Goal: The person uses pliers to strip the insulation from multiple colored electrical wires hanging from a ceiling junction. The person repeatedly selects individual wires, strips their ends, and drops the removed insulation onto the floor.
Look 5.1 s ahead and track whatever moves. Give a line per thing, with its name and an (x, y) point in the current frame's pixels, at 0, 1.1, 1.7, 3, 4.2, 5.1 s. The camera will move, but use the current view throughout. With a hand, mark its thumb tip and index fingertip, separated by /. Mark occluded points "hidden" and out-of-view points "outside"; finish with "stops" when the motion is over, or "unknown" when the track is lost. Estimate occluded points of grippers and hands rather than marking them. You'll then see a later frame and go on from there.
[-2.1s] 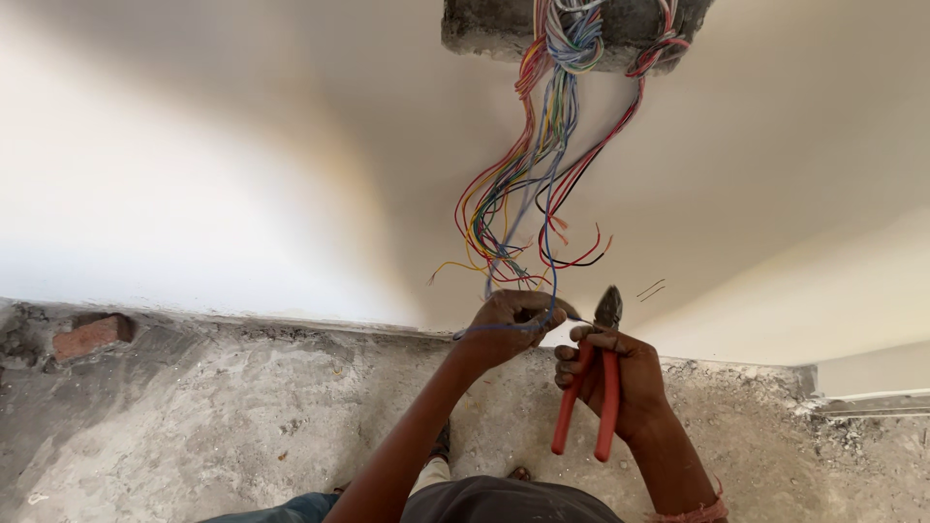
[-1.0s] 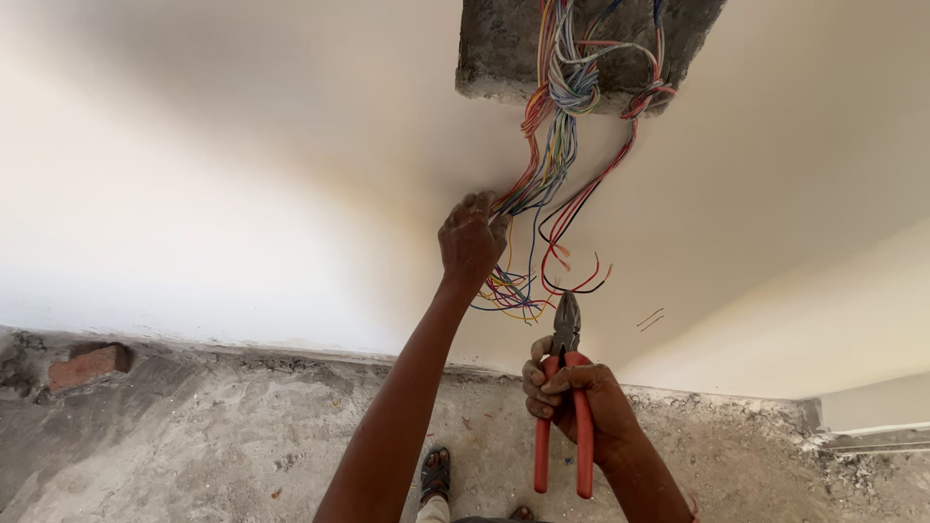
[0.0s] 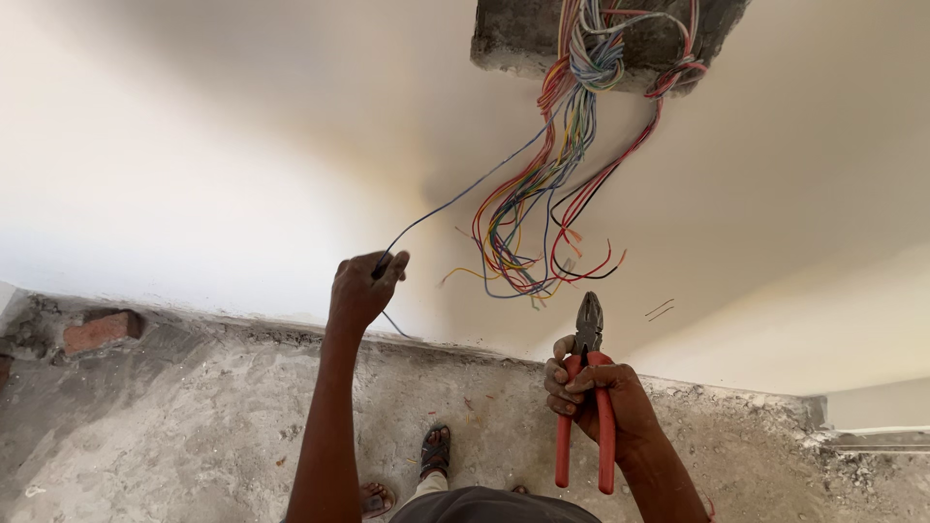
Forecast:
red-handled pliers: (587, 363) (596, 365) (513, 350) (530, 283) (488, 312) (492, 323)
bundle of multicolored wires: (535, 189) (536, 184) (495, 196) stops
blue wire: (429, 216) (487, 198) (379, 198) (447, 259) (454, 252) (451, 248)
left hand: (403, 252)/(396, 282) (487, 225)/(481, 224) (328, 216)/(330, 211) (484, 313)/(485, 300) (450, 261)/(449, 265) (467, 293)/(459, 296)
right hand: (575, 383)/(565, 357) (585, 384)/(577, 355) (488, 369)/(481, 358) (495, 279)/(491, 262) (495, 356)/(474, 327) (489, 373)/(480, 349)

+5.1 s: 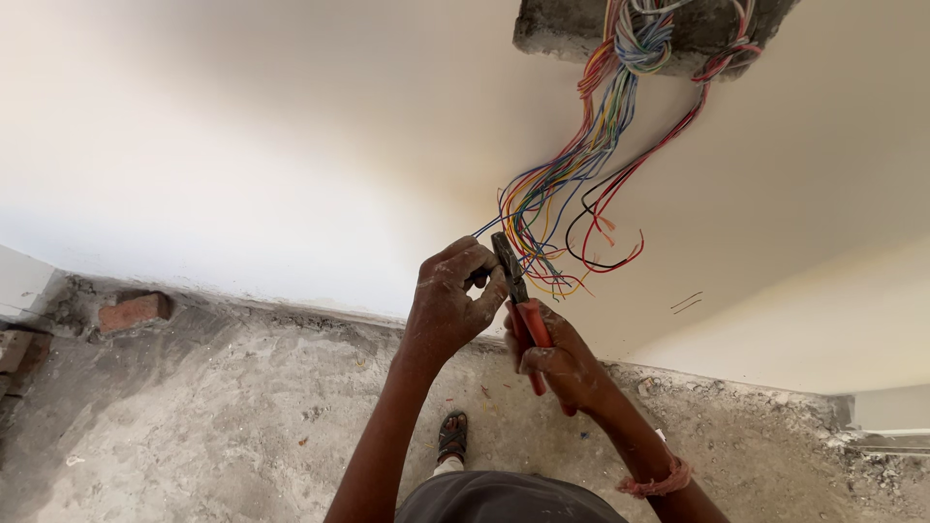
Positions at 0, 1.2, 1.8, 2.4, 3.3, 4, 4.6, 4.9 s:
red-handled pliers: (523, 305) (545, 282) (559, 255) (631, 282) (655, 321) (648, 350) (639, 348) (634, 347)
blue wire: (485, 230) (492, 290) (504, 190) (537, 259) (454, 246) hidden hidden hidden
left hand: (502, 274)/(493, 278) (498, 373)/(487, 386) (540, 174)/(529, 162) (591, 264)/(570, 275) (541, 262)/(486, 223) (527, 340)/(518, 313) (533, 218)/(531, 224) (512, 269)/(505, 275)
right hand: (521, 355)/(511, 332) (543, 343)/(529, 306) (544, 302)/(546, 267) (631, 332)/(599, 288) (653, 300)/(657, 312) (650, 336)/(638, 336) (640, 338)/(628, 337) (629, 343)/(617, 340)

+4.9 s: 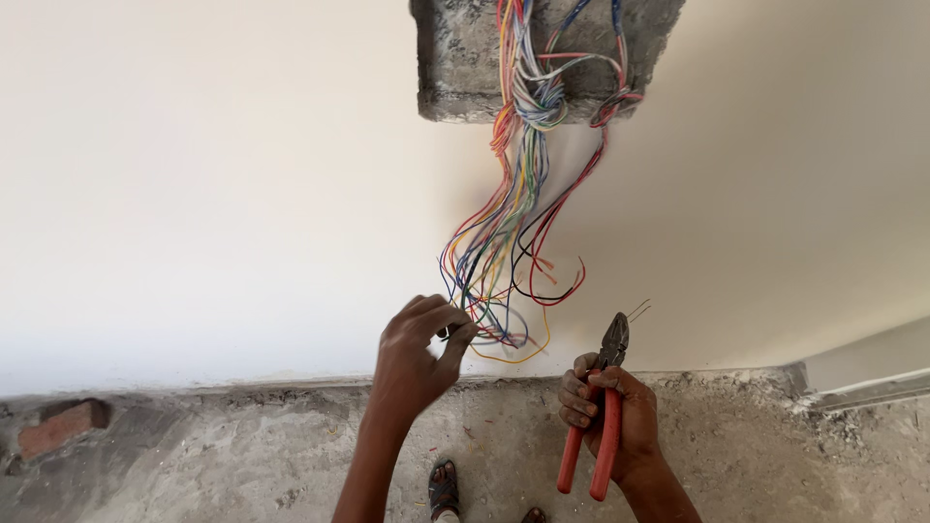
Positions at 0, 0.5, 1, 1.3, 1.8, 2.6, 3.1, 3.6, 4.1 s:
red-handled pliers: (603, 381) (530, 393) (549, 347) (549, 342) (556, 345) (548, 350) (556, 343) (567, 346) (595, 352)
green wire: (471, 283) (510, 250) (511, 265) (511, 281) (522, 304) (544, 302) (557, 290) (541, 312) (565, 308)
left hand: (469, 327)/(463, 334) (500, 258)/(510, 252) (504, 272)/(506, 273) (498, 281)/(502, 282) (521, 306)/(517, 304) (519, 316)/(518, 317) (535, 308)/(527, 303) (558, 337)/(536, 335) (571, 323)/(544, 330)
right hand: (598, 377)/(586, 376) (522, 415)/(511, 377) (532, 367)/(514, 345) (535, 362)/(524, 347) (541, 363)/(526, 342) (530, 368)/(522, 351) (537, 361)/(533, 357) (545, 378)/(544, 369) (575, 353)/(582, 349)

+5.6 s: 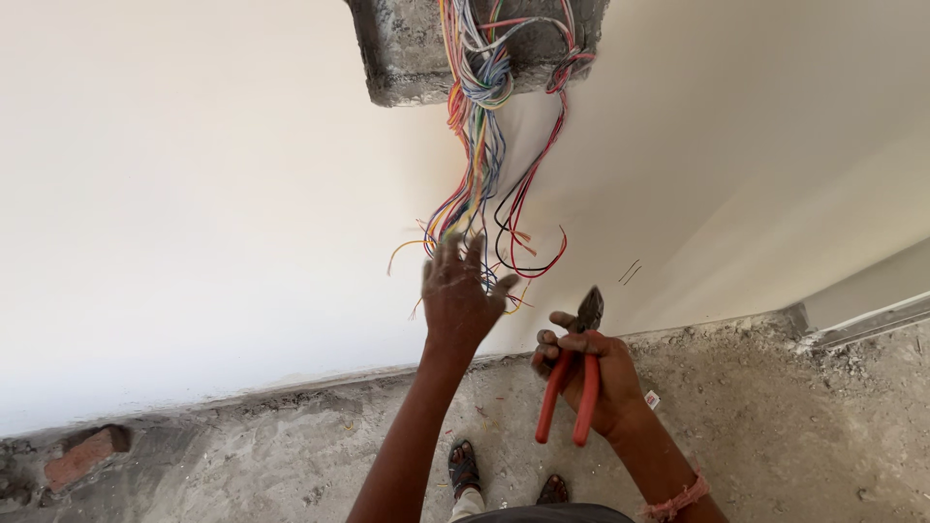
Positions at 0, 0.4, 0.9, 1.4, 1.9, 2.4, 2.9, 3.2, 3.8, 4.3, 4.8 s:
red-handled pliers: (577, 349) (562, 345) (566, 344) (555, 344) (564, 328) (510, 333) (531, 346) (603, 287) (583, 314) (533, 326) (486, 362)
bundle of multicolored wires: (468, 203) (472, 184) (466, 186) (461, 196) (453, 201) (453, 201) (453, 201) (451, 191) (435, 212) (401, 242) (387, 222)
blue wire: hidden hidden hidden (469, 243) (424, 385) (358, 255) (453, 335) hidden hidden hidden hidden
left hand: (515, 273)/(473, 236) (495, 241)/(501, 230) (474, 247)/(472, 248) (497, 271)/(494, 271) (405, 325)/(396, 325) (328, 279)/(342, 276) (429, 377)/(430, 342) (435, 228)/(430, 219) (430, 278)/(418, 279) (399, 324)/(389, 316) (333, 279)/(330, 282)
right hand: (566, 343)/(555, 322) (552, 347)/(537, 330) (553, 341)/(542, 327) (544, 350)/(531, 336) (550, 336)/(539, 318) (479, 337)/(467, 338) (532, 355)/(531, 358) (575, 289)/(571, 284) (552, 307)/(543, 309) (501, 324)/(492, 318) (450, 388)/(444, 381)

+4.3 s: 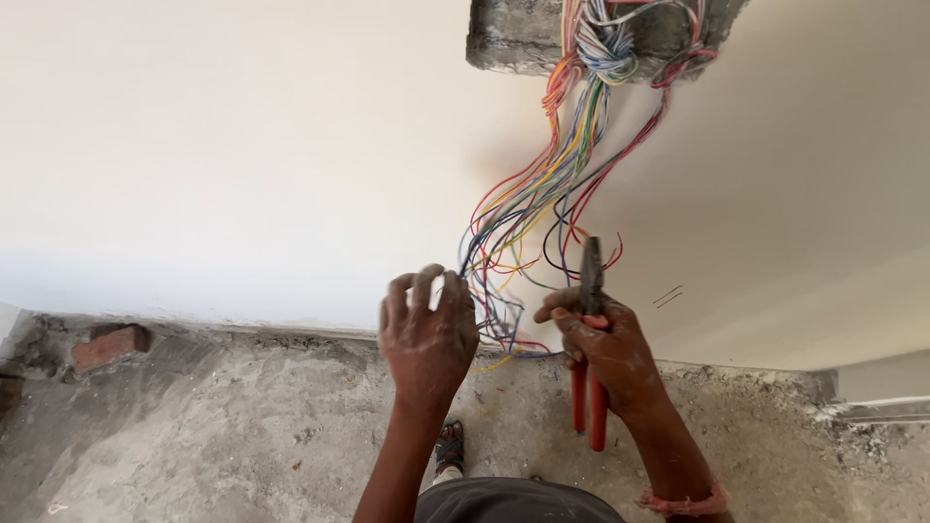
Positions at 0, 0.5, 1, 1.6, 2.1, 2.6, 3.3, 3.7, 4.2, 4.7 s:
red-handled pliers: (590, 323) (535, 346) (529, 321) (579, 310) (567, 323) (587, 339) (573, 338) (535, 348) (532, 351) (542, 346)
bundle of multicolored wires: (530, 196) (511, 177) (509, 182) (529, 201) (515, 199) (501, 202) (495, 203) (506, 200) stops
left hand: (462, 289)/(455, 279) (409, 231)/(405, 234) (407, 229)/(421, 243) (483, 291)/(486, 297) (498, 312)/(518, 313) (479, 312)/(483, 320) (491, 295)/(485, 289) (470, 304)/(461, 286) (475, 322)/(477, 298) (505, 329)/(503, 319)
right hand: (558, 314)/(550, 306) (494, 362)/(489, 355) (490, 333)/(477, 307) (546, 324)/(542, 305) (537, 333)/(532, 317) (541, 337)/(536, 285) (559, 400)/(532, 344) (541, 403)/(519, 366) (538, 398)/(543, 373) (541, 397)/(532, 366)

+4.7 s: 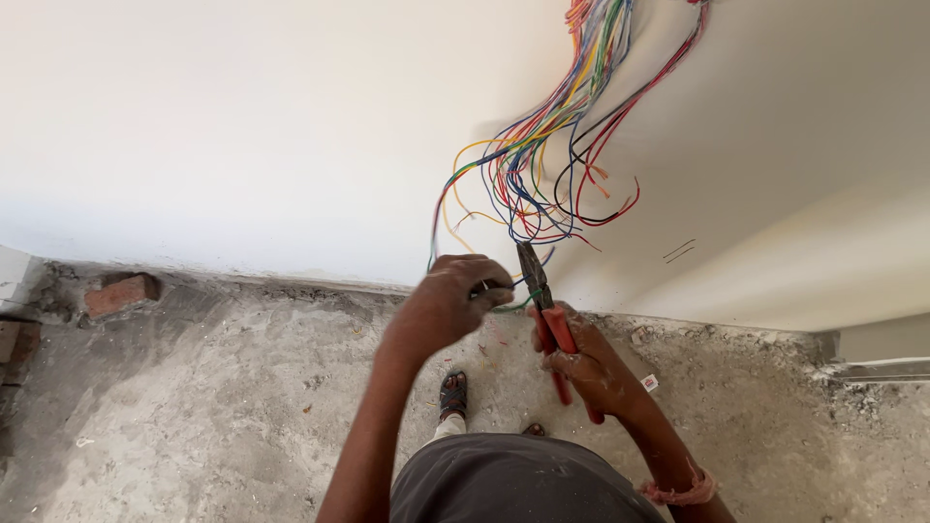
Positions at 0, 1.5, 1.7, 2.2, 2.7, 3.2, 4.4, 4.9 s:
red-handled pliers: (548, 312) (556, 289) (560, 298) (557, 299) (554, 300) (567, 302) (559, 298) (601, 296)
left hand: (512, 293)/(510, 284) (515, 251)/(512, 254) (506, 240)/(501, 247) (516, 271)/(531, 259) (536, 281)/(526, 267) (544, 264)/(539, 289) (496, 259)/(495, 263) (484, 246)/(496, 262)
right hand: (545, 363)/(536, 332) (551, 343)/(536, 306) (556, 354)/(545, 323) (555, 344)/(552, 312) (555, 347)/(541, 322) (563, 357)/(557, 325) (551, 275)/(563, 276) (593, 296)/(605, 291)

